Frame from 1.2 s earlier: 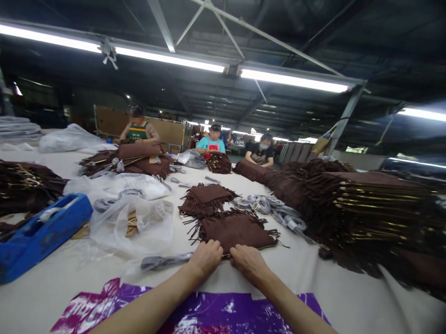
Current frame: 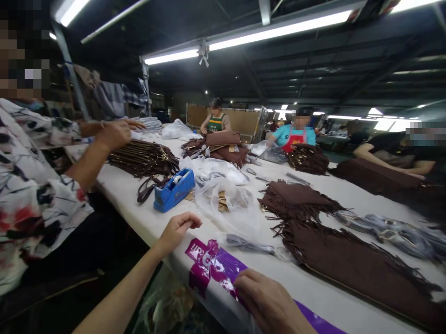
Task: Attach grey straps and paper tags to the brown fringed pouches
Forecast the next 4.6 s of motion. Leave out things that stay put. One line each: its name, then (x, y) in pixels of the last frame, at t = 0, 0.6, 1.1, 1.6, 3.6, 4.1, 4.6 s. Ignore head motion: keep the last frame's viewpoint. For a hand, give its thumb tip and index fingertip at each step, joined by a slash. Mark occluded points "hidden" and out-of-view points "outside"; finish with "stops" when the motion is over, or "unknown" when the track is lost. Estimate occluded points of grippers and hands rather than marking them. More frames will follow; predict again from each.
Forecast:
left hand: (194, 222)/(200, 225) (185, 213)/(193, 213) (210, 221)/(219, 223) (210, 221)/(221, 222) outside (367, 227)/(365, 213) (357, 225)/(353, 220)
right hand: (243, 291)/(236, 298) (228, 227)/(220, 220) (224, 223)/(221, 227) (254, 258)/(256, 269) outside unknown

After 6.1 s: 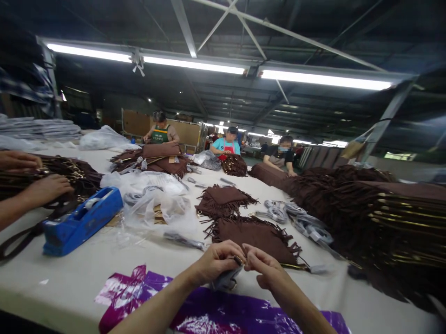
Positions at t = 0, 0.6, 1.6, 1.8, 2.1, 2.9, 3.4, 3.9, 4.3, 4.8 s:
brown fringed zip pouch: (251, 239) (251, 239) (251, 239) (251, 239) (251, 239) (251, 239) (251, 239) (257, 236) (261, 239) (262, 239)
coiled grey strap with gold clasps: (227, 276) (246, 289) (251, 276) (251, 276) (248, 276) (229, 278) (247, 285) stops
left hand: (242, 263)/(245, 264) (247, 292)/(251, 270) (262, 259)/(262, 271) (264, 261)/(265, 271) (264, 260)/(266, 271) (265, 269)/(266, 271) (267, 239)/(268, 234) (231, 234)/(230, 237) (228, 229)/(231, 231) (226, 230)/(231, 230)
right hand: (246, 253)/(248, 265) (258, 280)/(263, 293) (281, 260)/(284, 272) (279, 260)/(283, 274) (281, 262)/(283, 275) (270, 274)/(271, 284) (275, 243)/(275, 250) (260, 253)/(262, 260) (245, 241)/(248, 249) (244, 239)/(247, 248)

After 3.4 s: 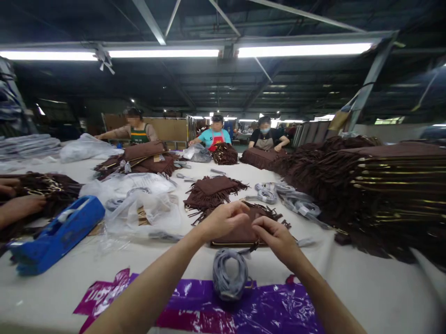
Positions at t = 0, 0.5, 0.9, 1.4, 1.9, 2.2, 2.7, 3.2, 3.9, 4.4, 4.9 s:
left hand: (245, 225)/(247, 218) (217, 224)/(216, 227) (213, 220)/(217, 221) (212, 222)/(217, 220) (221, 231)/(227, 226) (220, 227)/(225, 227) (223, 232)/(228, 231) (222, 223)/(222, 228) (234, 232)/(234, 239) (235, 231)/(232, 237) (231, 234)/(233, 230)
right hand: (252, 227)/(254, 234) (243, 238)/(246, 245) (229, 229)/(233, 236) (227, 227)/(231, 235) (231, 224)/(234, 232) (227, 229)/(231, 237) (227, 229)/(230, 238) (235, 229)/(238, 234) (253, 214)/(244, 217) (239, 224)/(240, 228) (234, 232)/(234, 239)

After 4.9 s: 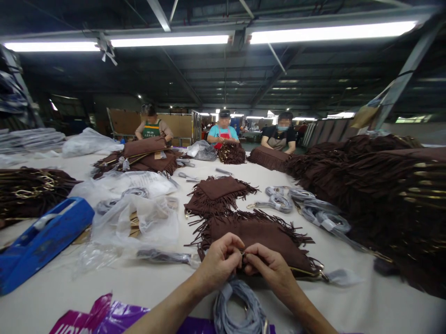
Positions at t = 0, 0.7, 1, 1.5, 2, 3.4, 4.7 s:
left hand: (241, 258)/(243, 251) (239, 260)/(241, 254) (238, 259)/(241, 255) (238, 258)/(241, 253) (241, 260)/(243, 261) (237, 253)/(237, 258) (235, 252)/(237, 257)
right hand: (245, 255)/(244, 262) (245, 260)/(246, 272) (244, 261)/(247, 274) (246, 255)/(244, 263) (248, 252)/(247, 262) (243, 251)/(244, 259) (249, 257)/(244, 260)

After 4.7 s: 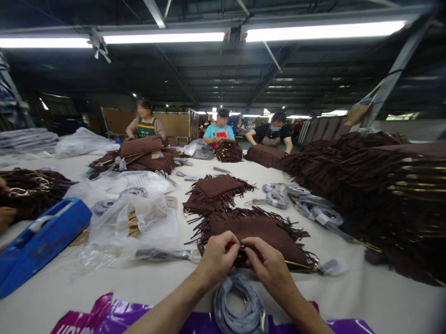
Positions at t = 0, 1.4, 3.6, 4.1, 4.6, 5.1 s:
brown fringed zip pouch: (252, 236) (251, 243) hidden (215, 188) (221, 201) (243, 232)
brown fringed zip pouch: (216, 190) (216, 190) (216, 190) (216, 190) (230, 224) (254, 260)
left hand: (234, 247)/(236, 252) (215, 239)/(219, 243) unknown
right hand: (247, 252)/(243, 255) (332, 281)/(318, 279) unknown

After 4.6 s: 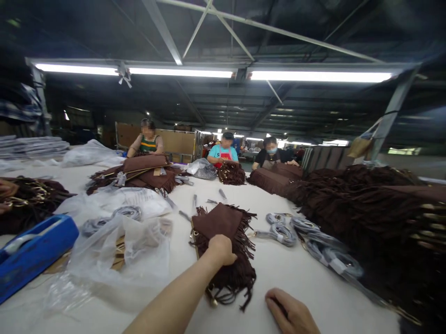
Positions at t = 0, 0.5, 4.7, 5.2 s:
brown fringed zip pouch: (222, 232) (246, 287) (154, 129) (149, 145)
brown fringed zip pouch: (230, 262) outside (156, 136) (153, 150)
left hand: (237, 258)/(228, 249) (205, 289)/(223, 280) (154, 112)/(155, 108) (150, 144)/(149, 140)

